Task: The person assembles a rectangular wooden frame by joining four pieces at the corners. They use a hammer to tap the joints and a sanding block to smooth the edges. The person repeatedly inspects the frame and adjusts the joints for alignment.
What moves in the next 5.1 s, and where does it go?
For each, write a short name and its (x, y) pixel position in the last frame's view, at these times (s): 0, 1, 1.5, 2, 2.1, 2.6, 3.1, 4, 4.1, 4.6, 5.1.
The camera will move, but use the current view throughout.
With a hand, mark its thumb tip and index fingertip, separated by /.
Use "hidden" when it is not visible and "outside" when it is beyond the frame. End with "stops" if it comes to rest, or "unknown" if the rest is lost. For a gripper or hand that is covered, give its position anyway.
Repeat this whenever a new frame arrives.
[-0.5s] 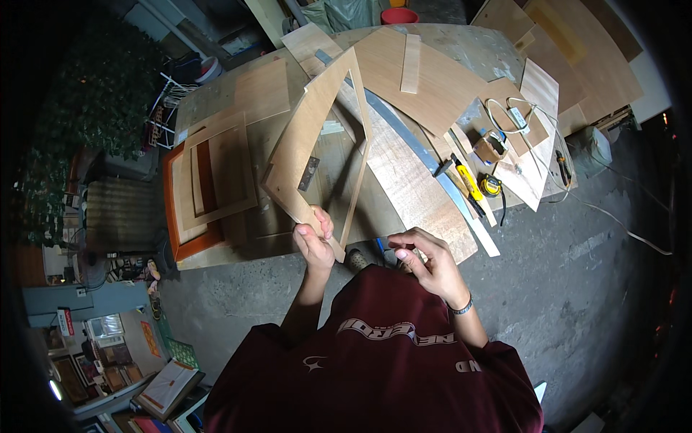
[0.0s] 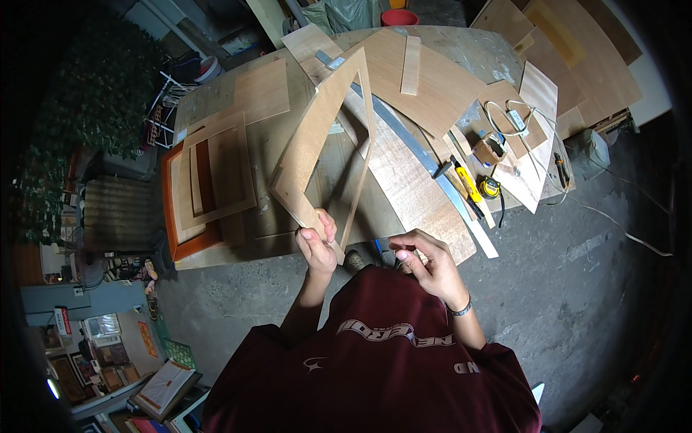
light plywood frame with curved side: (328, 152) (409, 156) (428, 156) (439, 155) (434, 153) (421, 149) (401, 143) (350, 136) (347, 137) (356, 142) (348, 156)
left hand: (300, 233)/(326, 219) (317, 179)/(356, 188) (361, 191)/(379, 188) (401, 231)/(401, 221) (401, 231)/(401, 218) (403, 236)/(408, 213) (402, 243)/(404, 217) (386, 242)/(377, 215) (386, 241)/(378, 214) (390, 240)/(382, 215) (392, 249)/(385, 222)
right hand: (397, 255)/(395, 243) (400, 263)/(396, 248) (411, 247)/(408, 234) (420, 245)/(418, 230) (420, 245)/(417, 231) (423, 251)/(416, 237) (416, 251)/(403, 240) (397, 253)/(397, 242) (396, 254)/(396, 242) (398, 254)/(398, 246) (400, 258)/(403, 242)

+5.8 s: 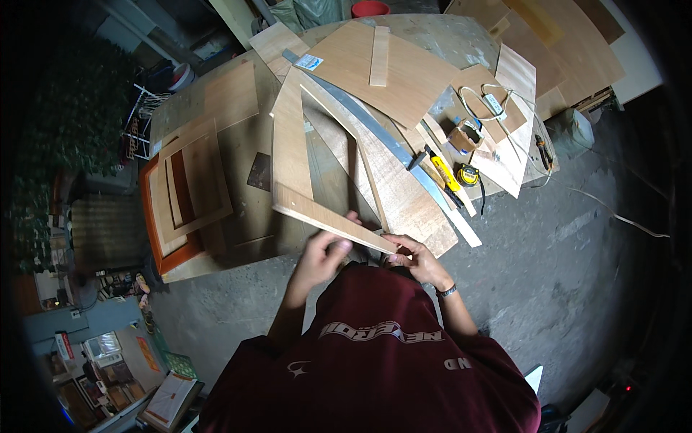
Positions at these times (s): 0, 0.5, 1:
light plywood frame with curved side: (328, 165) (311, 179) (324, 152)
left hand: (343, 244)/(348, 219) (261, 241)/(234, 212) (247, 244)/(235, 225)
right hand: (390, 258)/(383, 237) (387, 262)/(381, 236) (396, 241)/(397, 223)

